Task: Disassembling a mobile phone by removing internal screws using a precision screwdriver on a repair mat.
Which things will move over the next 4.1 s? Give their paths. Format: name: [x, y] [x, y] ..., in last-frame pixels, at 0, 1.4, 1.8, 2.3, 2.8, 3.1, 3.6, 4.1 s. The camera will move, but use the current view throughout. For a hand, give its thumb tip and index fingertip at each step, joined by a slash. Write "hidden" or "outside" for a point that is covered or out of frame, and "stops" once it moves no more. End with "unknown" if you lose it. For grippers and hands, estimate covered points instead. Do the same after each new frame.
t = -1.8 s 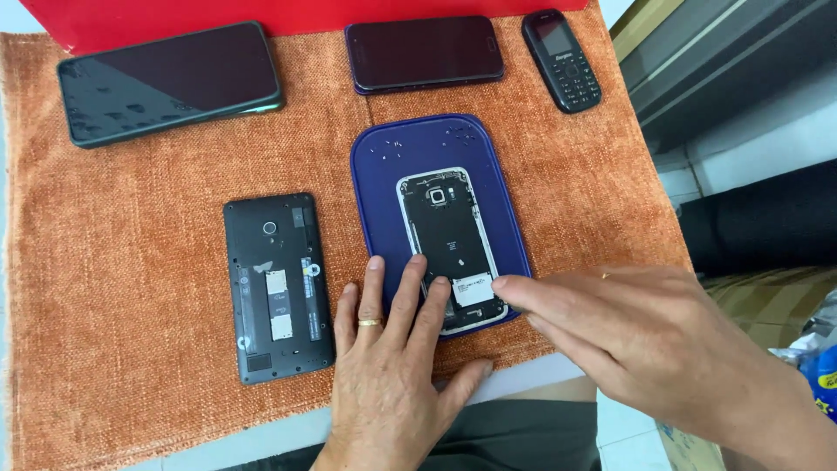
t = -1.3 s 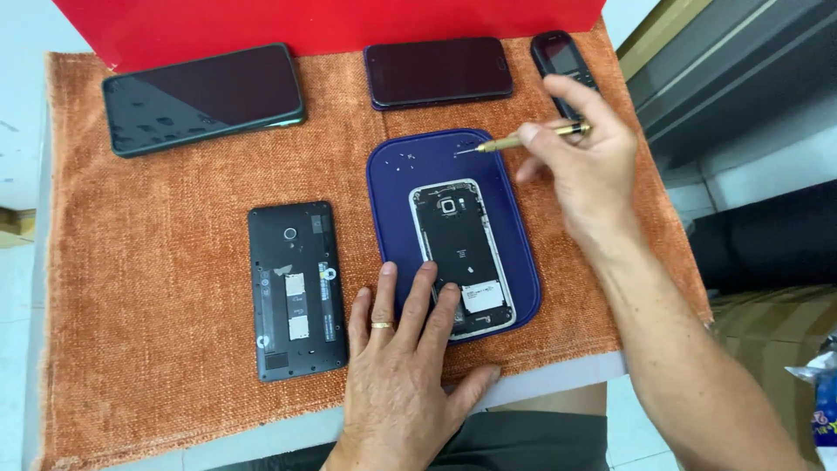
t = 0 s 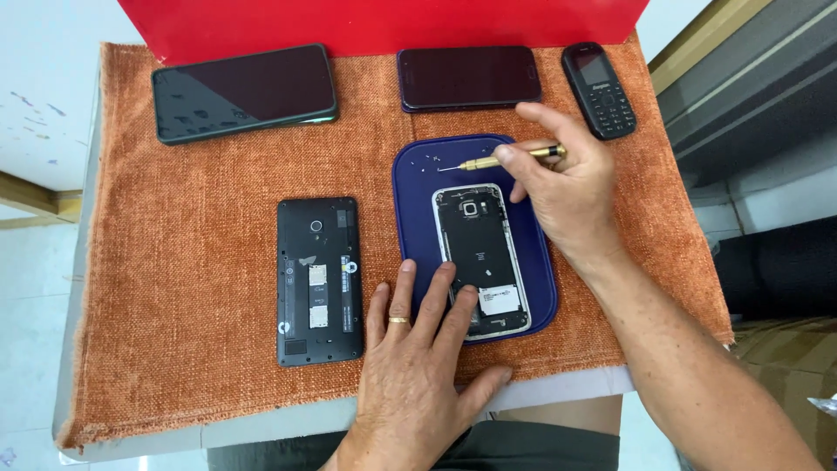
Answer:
gold precision screwdriver: [505, 160] [578, 193] [575, 197] [532, 224] [522, 246] [499, 250] [489, 250] [486, 247]
left hand: [508, 369]/[472, 289] [506, 368]/[483, 327] [444, 340]/[450, 327] [450, 335]/[448, 314] [466, 340]/[450, 313] [473, 345]/[456, 313] stops
right hand: [498, 153]/[517, 108] [576, 185]/[611, 131] [575, 190]/[617, 127] [534, 211]/[565, 146] [517, 236]/[533, 172] [494, 240]/[492, 180] [483, 239]/[474, 181] [480, 234]/[467, 177]

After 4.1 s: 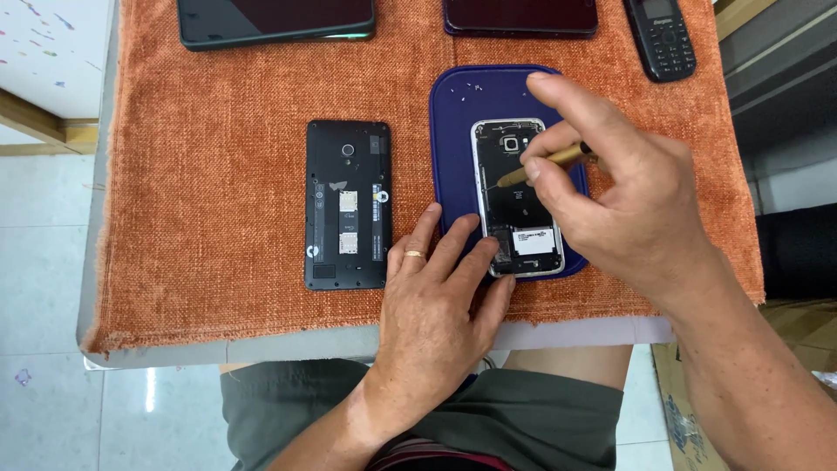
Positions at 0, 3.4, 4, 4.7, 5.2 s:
gold precision screwdriver: [543, 165] [531, 151] [548, 143] [539, 150] [541, 153]
left hand: [511, 279]/[494, 242] [52, 359]/[84, 380] [525, 347]/[531, 301] [532, 344]/[524, 277] [530, 324]/[508, 278]
right hand: [535, 154]/[536, 80] [514, 161]/[485, 135] [542, 147]/[491, 111] [522, 145]/[485, 133] [520, 142]/[483, 124]

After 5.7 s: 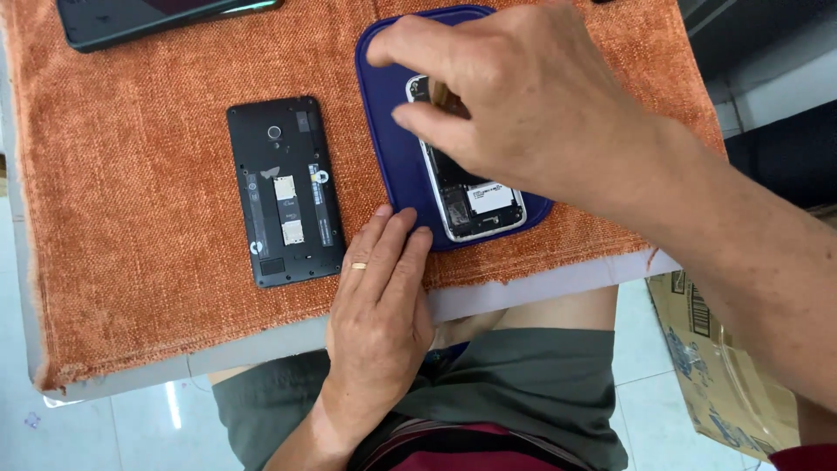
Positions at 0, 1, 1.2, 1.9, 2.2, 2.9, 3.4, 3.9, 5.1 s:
left hand: [412, 264]/[427, 232] [491, 286]/[463, 232] [489, 285]/[464, 233] [491, 284]/[466, 232] [487, 282]/[464, 232] [487, 285]/[466, 233] [488, 285]/[471, 234] [486, 285]/[468, 234] [501, 306]/[475, 237]
right hand: [411, 86]/[389, 60] [419, 85]/[367, 56] [413, 79]/[390, 61] [414, 108]/[356, 54] [435, 85]/[364, 64] [428, 81]/[377, 41] [425, 103]/[360, 33] [413, 113]/[361, 50] [455, 106]/[405, 36]

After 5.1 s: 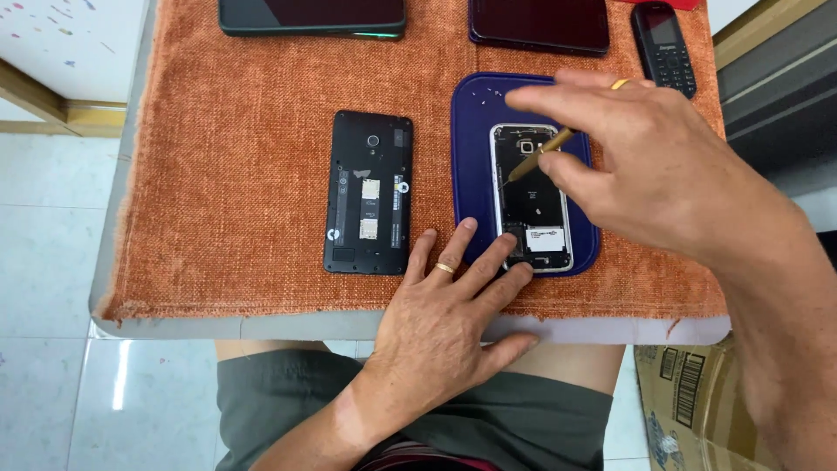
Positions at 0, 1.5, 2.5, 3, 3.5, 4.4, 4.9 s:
right hand: [542, 156]/[514, 93] [527, 147]/[488, 106] [522, 145]/[492, 79] [523, 151]/[490, 81] [514, 168]/[480, 87] [528, 160]/[477, 122] [511, 142]/[494, 93]

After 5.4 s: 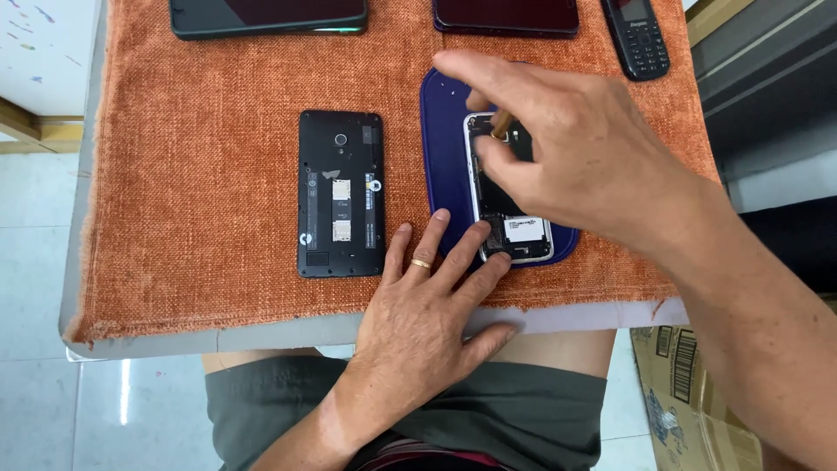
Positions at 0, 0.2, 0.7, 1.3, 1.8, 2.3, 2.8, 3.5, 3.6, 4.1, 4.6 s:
gold precision screwdriver: [501, 126] [505, 131] [506, 132] [501, 136] [499, 126] [504, 129] [551, 52] [541, 64] [543, 64] [538, 62] [536, 63]
left hand: [517, 328]/[505, 260] [516, 328]/[505, 261] [515, 329]/[504, 260] [514, 329]/[505, 259] [515, 329]/[505, 259] [514, 328]/[506, 259] [515, 329]/[505, 261] [515, 329]/[503, 262] [513, 329]/[502, 261] [450, 162]/[441, 113] [453, 97]/[457, 94]
right hand: [486, 130]/[441, 65] [463, 133]/[457, 78] [486, 119]/[457, 72] [486, 128]/[437, 77] [482, 130]/[447, 67] [490, 137]/[455, 75] [545, 47]/outside [534, 54]/outside [536, 55]/outside [535, 46]/outside [535, 46]/outside

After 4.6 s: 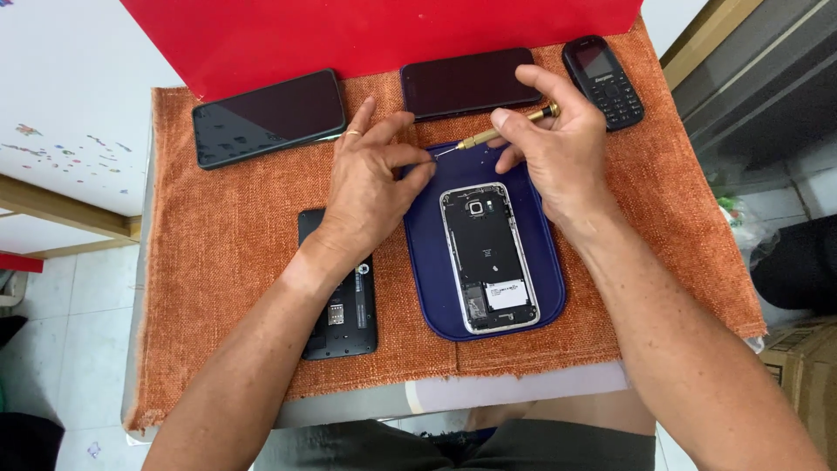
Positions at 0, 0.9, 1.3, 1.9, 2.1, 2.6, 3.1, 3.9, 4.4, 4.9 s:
gold precision screwdriver: [498, 131] [494, 134] [498, 137] [497, 143] [491, 145] [482, 148] [547, 161] [563, 214] [598, 286] [582, 298]
left hand: [431, 169]/[434, 166] [430, 167]/[434, 162] [421, 185]/[423, 181] [414, 208]/[409, 201] [397, 195]/[395, 190] [375, 188]/[371, 180] [477, 371]/[465, 329] [479, 364]/[467, 325] [480, 363]/[466, 315] [487, 365]/[467, 310]
right hand: [492, 119]/[516, 72] [487, 119]/[509, 73] [487, 124]/[508, 73] [485, 130]/[501, 73] [481, 134]/[496, 76] [471, 139]/[487, 80] [535, 139]/[556, 93] [565, 188]/[581, 165] [600, 259]/[624, 228] [579, 272]/[606, 238]

